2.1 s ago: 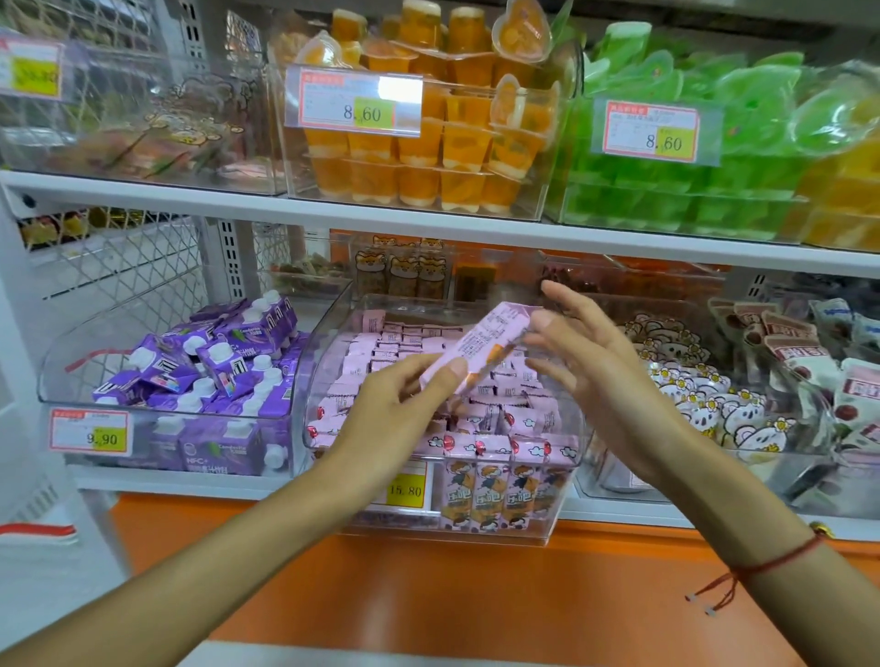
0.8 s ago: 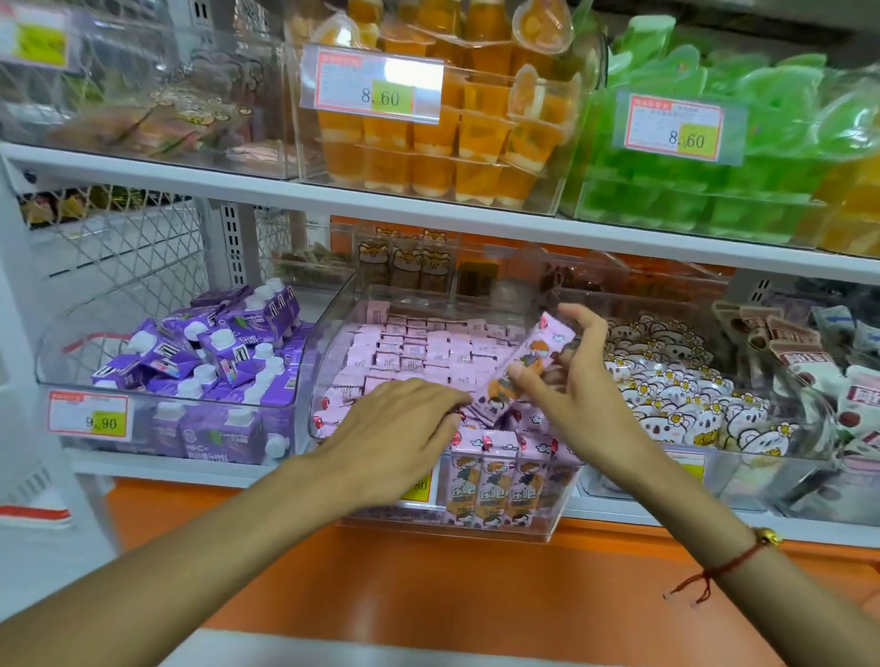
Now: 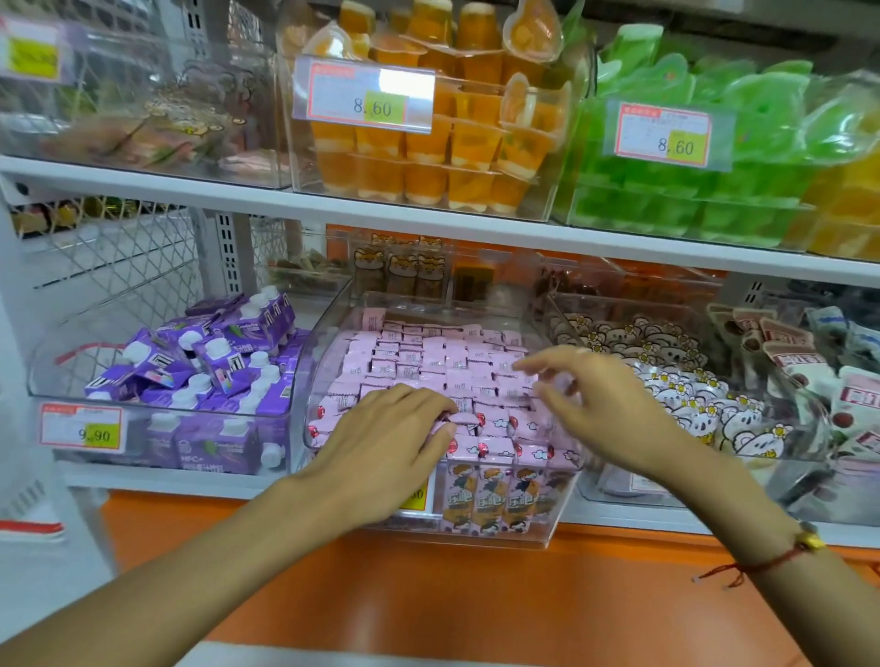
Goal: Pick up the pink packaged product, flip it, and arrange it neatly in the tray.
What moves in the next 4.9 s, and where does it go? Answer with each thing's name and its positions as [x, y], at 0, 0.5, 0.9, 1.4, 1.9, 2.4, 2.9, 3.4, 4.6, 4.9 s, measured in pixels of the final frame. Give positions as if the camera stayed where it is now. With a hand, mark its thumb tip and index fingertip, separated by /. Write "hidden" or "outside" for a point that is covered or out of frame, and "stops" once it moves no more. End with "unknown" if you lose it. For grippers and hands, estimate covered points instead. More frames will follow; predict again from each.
pink snack bar packet: hidden hidden hidden [558, 364] [508, 371] [536, 349] [567, 382] hidden hidden hidden
left hand: [455, 419]/[462, 400] [535, 439]/[547, 403] [528, 457]/[538, 413] [547, 404]/[530, 337] [468, 332]/[496, 367] [516, 395]/[511, 362] [497, 434]/[500, 395] [481, 433]/[483, 382] [326, 411]/[336, 361] [327, 428]/[320, 380]
right hand: [531, 380]/[507, 364] [535, 399]/[534, 396] [553, 377]/[552, 379] [620, 319]/[607, 321] [511, 396]/[506, 343] [541, 351]/[549, 303] [565, 376]/[566, 341] [525, 409]/[520, 401] [412, 380]/[410, 369] [377, 408]/[371, 398]

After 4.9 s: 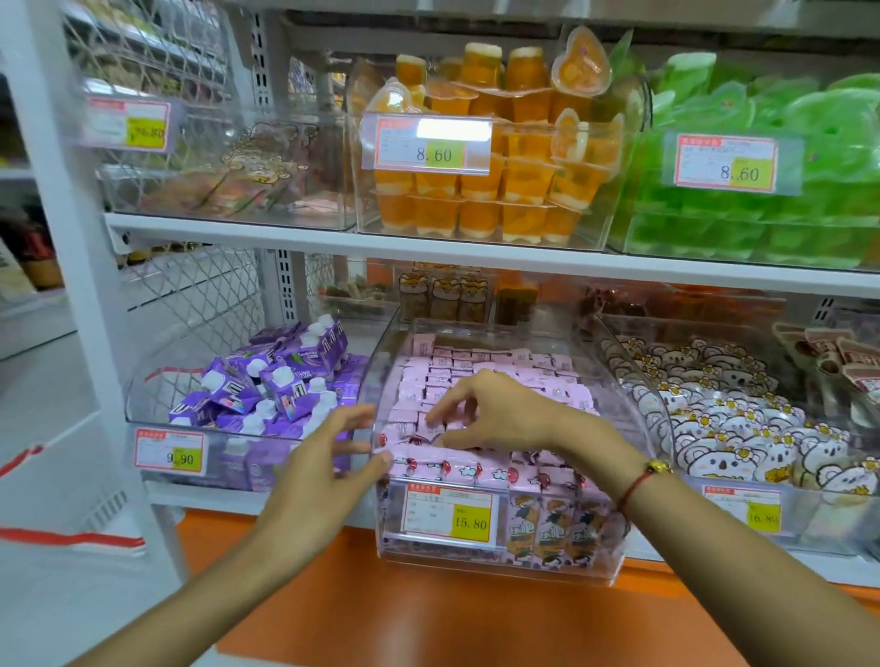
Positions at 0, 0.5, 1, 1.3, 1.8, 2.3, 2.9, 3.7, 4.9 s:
pink snack bar packet: hidden hidden hidden [400, 415] [456, 343] [450, 381] [483, 364] [401, 376] hidden
left hand: [390, 456]/[382, 409] [396, 460]/[381, 408] [388, 427]/[388, 382] [384, 431]/[385, 388] [409, 398]/[388, 342] [433, 380]/[436, 383] [376, 404]/[366, 365] [373, 420]/[388, 396] [441, 412]/[446, 392]
right hand: [436, 436]/[429, 425] [434, 382]/[423, 396] [395, 423]/[401, 411] [406, 395]/[414, 404] [505, 286]/[487, 299] [492, 386]/[492, 327] [468, 382]/[478, 358] [391, 400]/[416, 352] [472, 422]/[456, 404]

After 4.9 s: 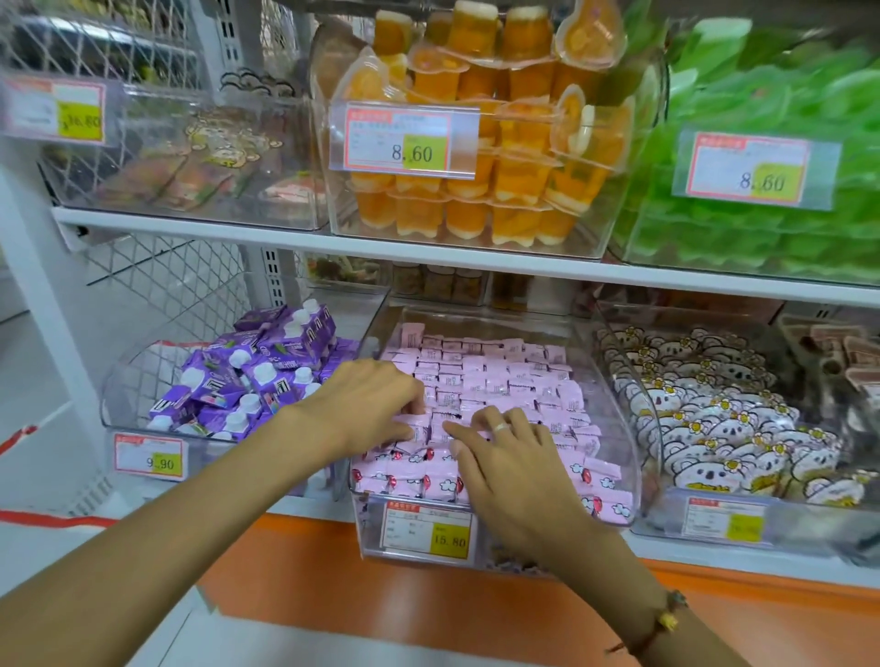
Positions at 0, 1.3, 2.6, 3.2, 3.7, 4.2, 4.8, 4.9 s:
pink snack bar packet: [413, 425] [420, 394] [460, 356] [423, 406] hidden hidden hidden hidden
pink snack bar packet: hidden hidden hidden hidden hidden [442, 435] [411, 376] [404, 384]
left hand: [424, 419]/[431, 397] [376, 387]/[385, 362] [421, 354]/[424, 349] [365, 430]/[370, 411] [383, 405]/[382, 367] [457, 421]/[453, 416] [378, 336]/[379, 341] [360, 349]/[362, 353]
right hand: [455, 437]/[440, 411] [467, 385]/[478, 424] [501, 368]/[496, 339] [424, 395]/[426, 367] [455, 415]/[452, 383] [468, 438]/[467, 425] [472, 427]/[473, 403] [480, 399]/[488, 364]

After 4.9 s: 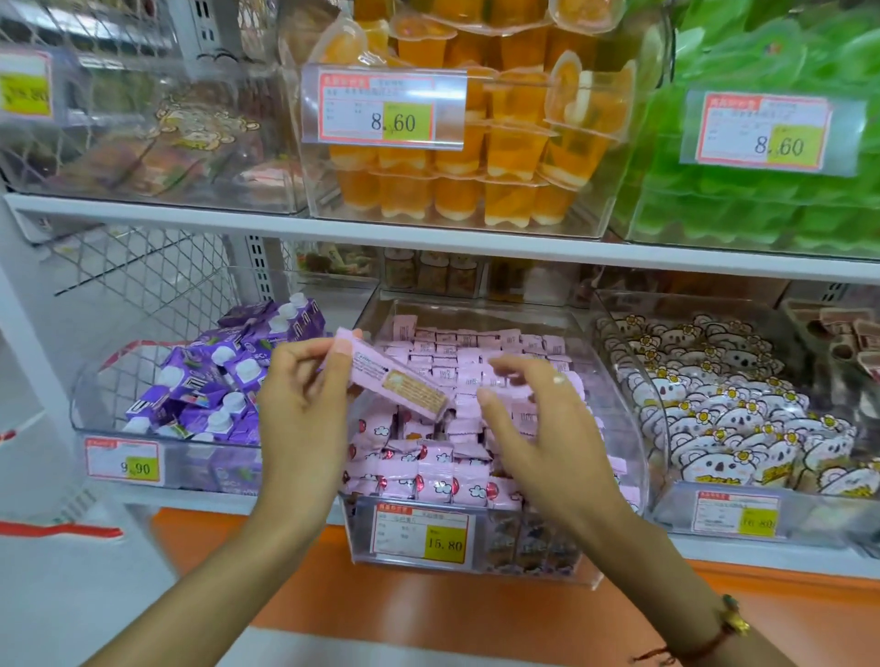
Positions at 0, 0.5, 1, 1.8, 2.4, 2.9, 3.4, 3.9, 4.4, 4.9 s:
pink snack bar packet: [393, 377] [435, 383] [446, 361] [447, 409] hidden hidden hidden hidden hidden hidden
pink snack bar packet: hidden hidden hidden hidden hidden hidden hidden [463, 371] [517, 378] [506, 360]
left hand: [344, 340]/[347, 345] [403, 371]/[408, 342] [425, 366]/[406, 347] [411, 428]/[411, 419] [439, 413]/[453, 405] [479, 429]/[479, 418] [471, 395]/[470, 408] [425, 308]/[433, 312] [477, 330]/[493, 327] [455, 332]/[475, 349]
right hand: [475, 392]/[484, 354] [463, 377]/[426, 404] [483, 365]/[481, 344] [437, 407]/[424, 360] [489, 421]/[482, 400] [486, 434]/[481, 408] [496, 427]/[485, 411] [515, 394]/[497, 385] [528, 360]/[495, 379] [539, 352]/[522, 352]

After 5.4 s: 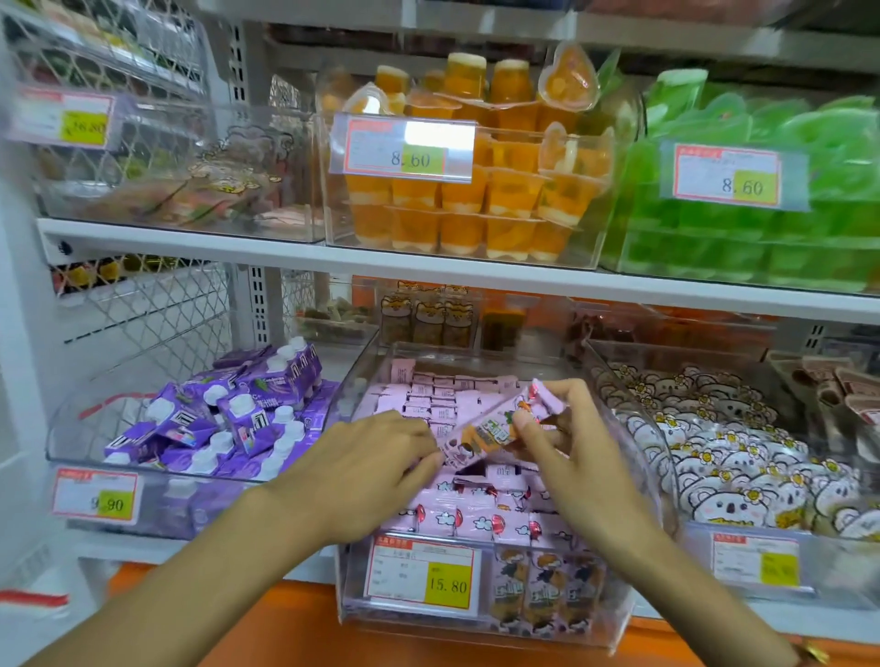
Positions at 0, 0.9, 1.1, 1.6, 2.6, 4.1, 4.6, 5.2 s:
pink snack bar packet: hidden hidden [507, 470] [507, 430] [484, 426] hidden hidden hidden
pink snack bar packet: hidden hidden hidden hidden hidden hidden [539, 476] [551, 428]
left hand: [448, 445]/[430, 465] [498, 485]/[497, 432] [500, 482]/[496, 448] [494, 493]/[505, 469] [472, 382]/[478, 424] [500, 480]/[514, 438] [514, 501]/[530, 456] [514, 499]/[529, 464]
right hand: [517, 408]/[525, 397] [531, 426]/[516, 415] [491, 465]/[497, 445] [511, 396]/[506, 402] [484, 442]/[471, 373] [563, 407]/[547, 389] [518, 467]/[529, 467] [572, 369]/[570, 373]

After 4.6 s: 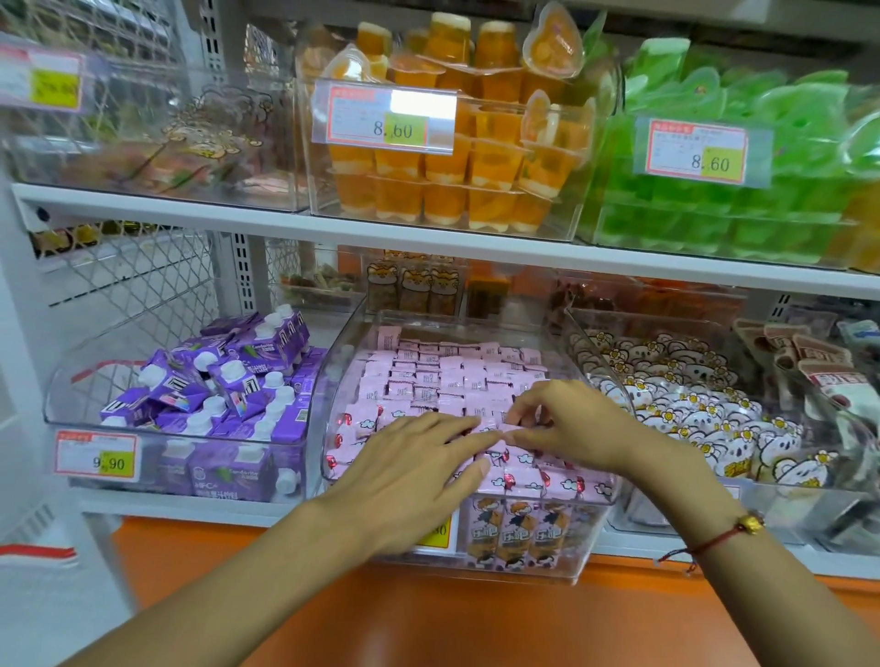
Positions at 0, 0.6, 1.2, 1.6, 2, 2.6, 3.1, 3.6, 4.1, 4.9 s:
pink snack bar packet: [514, 435] [525, 391] [500, 369] [477, 392] [538, 372] [517, 394] [517, 420] hidden hidden hidden
left hand: [490, 456]/[506, 417] [490, 454]/[505, 424] [469, 367]/[475, 376] [466, 353]/[474, 401] [466, 413]/[486, 384] [477, 436]/[480, 417] [478, 434]/[482, 413] [493, 439]/[515, 416] [530, 474]/[548, 427] [529, 421]/[538, 355]
right hand: [496, 427]/[505, 426] [546, 337]/[544, 340] [579, 326]/[553, 346] [468, 411]/[460, 352] [537, 354]/[547, 334] [503, 384]/[521, 359] [504, 415]/[502, 405] [531, 389]/[526, 388] [522, 410]/[515, 417] [603, 355]/[585, 352]

